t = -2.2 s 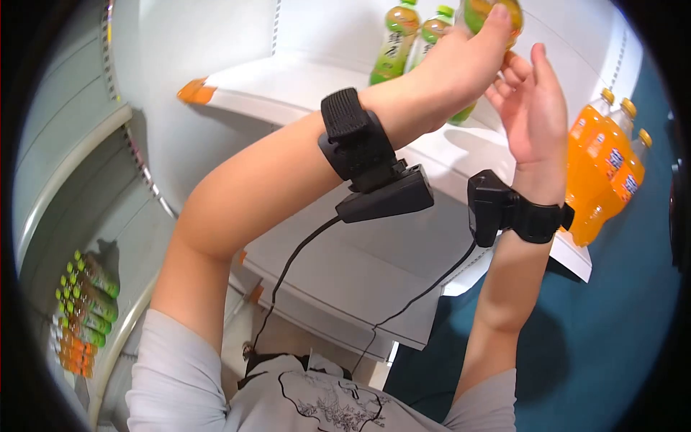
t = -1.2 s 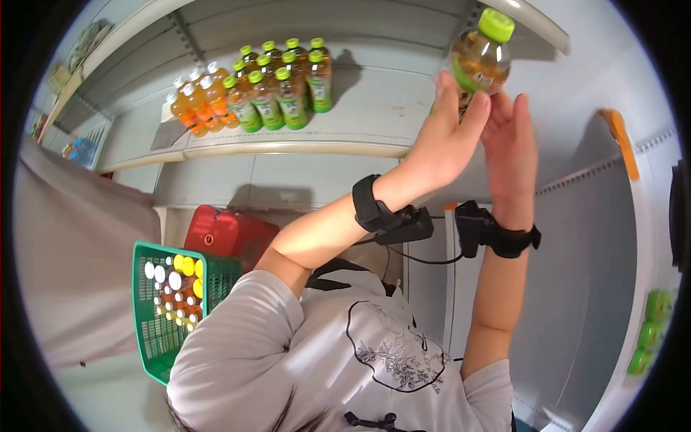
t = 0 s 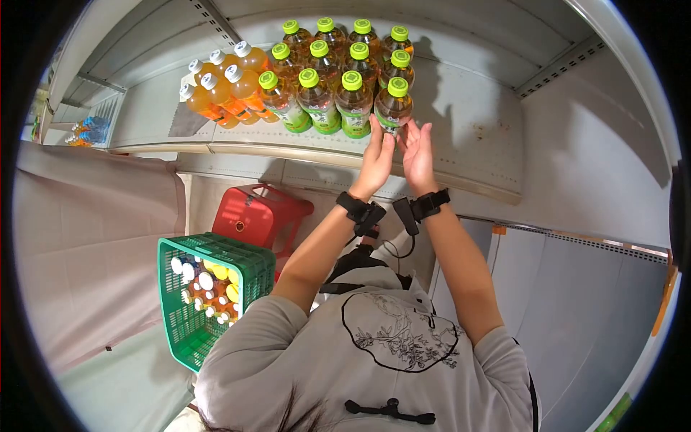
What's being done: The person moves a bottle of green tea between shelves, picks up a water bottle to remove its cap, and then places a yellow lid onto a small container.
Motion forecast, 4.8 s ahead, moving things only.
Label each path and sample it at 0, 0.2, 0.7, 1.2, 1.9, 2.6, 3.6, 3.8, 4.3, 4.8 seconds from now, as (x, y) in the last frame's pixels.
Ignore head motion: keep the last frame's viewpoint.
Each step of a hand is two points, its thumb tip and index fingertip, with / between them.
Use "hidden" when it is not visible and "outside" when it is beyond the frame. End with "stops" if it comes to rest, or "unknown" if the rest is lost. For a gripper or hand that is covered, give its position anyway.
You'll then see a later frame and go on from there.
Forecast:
left hand: (390, 135)/(374, 115) (388, 139)/(376, 122) (390, 136)/(383, 124) (386, 132)/(385, 125) (413, 175)/(413, 192) (543, 309)/(530, 288) unknown

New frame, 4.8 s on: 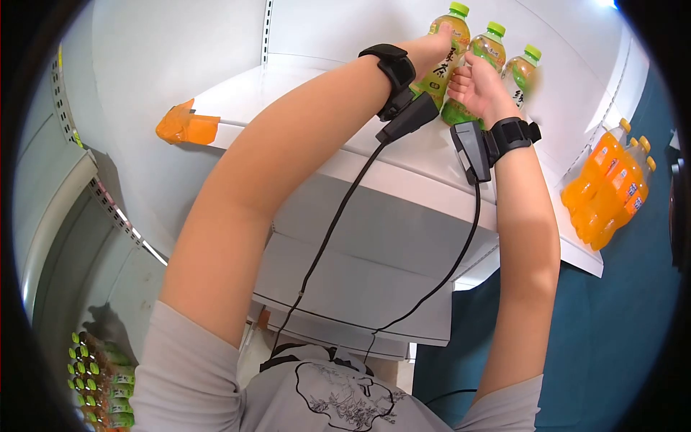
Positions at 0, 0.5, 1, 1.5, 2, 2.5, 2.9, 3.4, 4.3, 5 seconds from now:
green tea bottle with green cap: (443, 59) (432, 60) (428, 61) (427, 57) (409, 53) (127, 272) (114, 324) (120, 343) (114, 341) (97, 325)
right hand: (463, 51)/(451, 69) (453, 31)/(441, 55) (462, 37)/(440, 63) (469, 31)/(427, 61) (492, 19)/(417, 57) (122, 212)/(134, 241) (127, 319)/(125, 326) (125, 336)/(127, 342) (127, 338)/(129, 348) (112, 323)/(116, 329)

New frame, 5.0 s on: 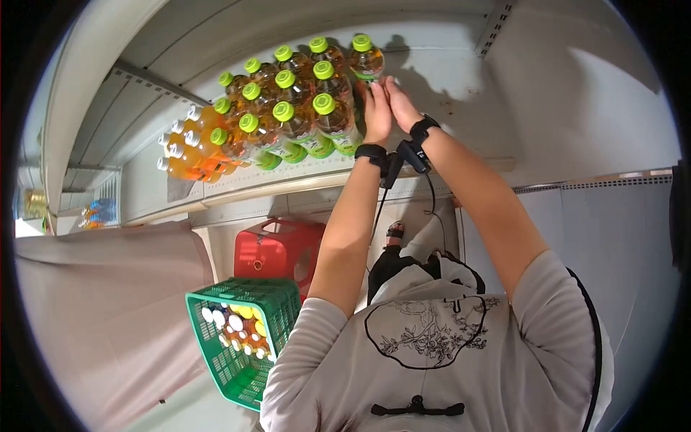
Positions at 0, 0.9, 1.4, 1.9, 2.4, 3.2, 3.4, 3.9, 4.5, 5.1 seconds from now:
left hand: (375, 84)/(378, 77) (372, 92)/(373, 88) (443, 138)/(434, 133) (541, 220)/(538, 212) (625, 339)/(628, 315) unknown
right hand: (387, 78)/(375, 83) (388, 71)/(384, 79) (479, 132)/(468, 128) (566, 232)/(557, 215) (632, 369)/(635, 339) unknown

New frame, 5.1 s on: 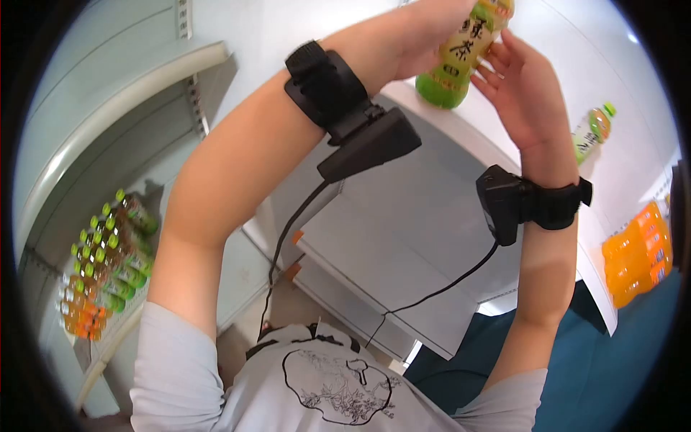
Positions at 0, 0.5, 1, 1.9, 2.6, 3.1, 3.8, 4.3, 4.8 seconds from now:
green tea bottle with green cap: (464, 49) (194, 70) (158, 190) (148, 230) (143, 224) stops
left hand: outside/(506, 22) (145, 68)/(200, 64) (147, 210)/(153, 207) (147, 245)/(140, 240) (148, 236)/(135, 234) (145, 229)/(133, 228) (158, 239)/(147, 237) (200, 224)/(194, 223) (247, 145)/(259, 142)
right hand: (506, 33)/(480, 31) (207, 65)/(209, 72) (174, 191)/(176, 198) (165, 230)/(162, 237) (159, 217)/(157, 228) (157, 210)/(154, 223) (177, 203)/(175, 212) (245, 194)/(239, 199) (319, 145)/(308, 145)

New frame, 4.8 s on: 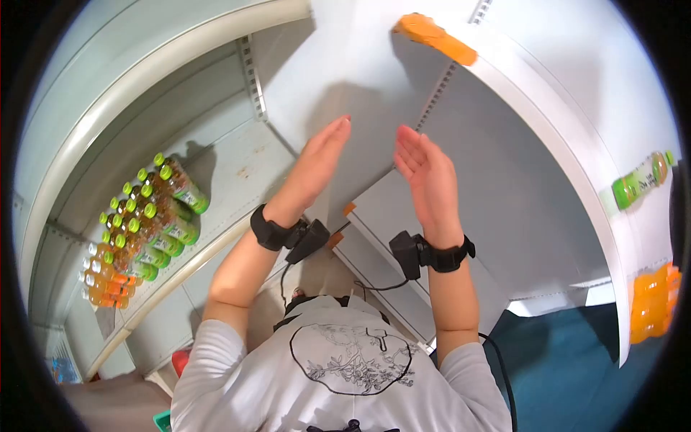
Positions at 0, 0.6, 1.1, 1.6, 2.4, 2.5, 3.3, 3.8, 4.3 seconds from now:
green tea bottle with green cap: (641, 180) (641, 180) (639, 172) (635, 168) (650, 175) (650, 173) (556, 82) (215, 114) (193, 195)
left hand: (340, 123)/(344, 117) (669, 169)/(632, 143) unknown

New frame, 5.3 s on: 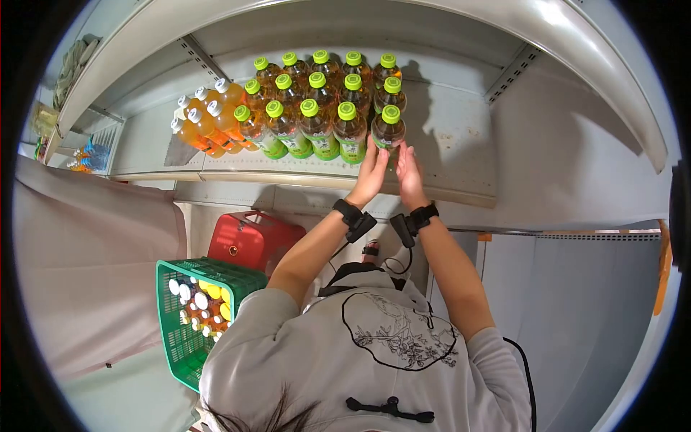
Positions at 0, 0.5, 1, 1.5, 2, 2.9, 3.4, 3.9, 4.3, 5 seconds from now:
left hand: (387, 151)/(375, 129) (387, 153)/(373, 134) (387, 157)/(371, 147) (381, 161)/(376, 154) (289, 231)/(301, 234) (227, 217)/(237, 217) (217, 227)/(224, 226) (207, 223)/(211, 220) (159, 168)/(163, 163) (169, 173)/(171, 169)
right hand: (412, 147)/(399, 142) (409, 150)/(396, 140) (414, 143)/(397, 138) (420, 140)/(405, 140) (401, 177)/(392, 180) (326, 185)/(323, 186) (236, 163)/(244, 154) (200, 128)/(212, 106) (193, 120)/(203, 103) (175, 135)/(185, 116)

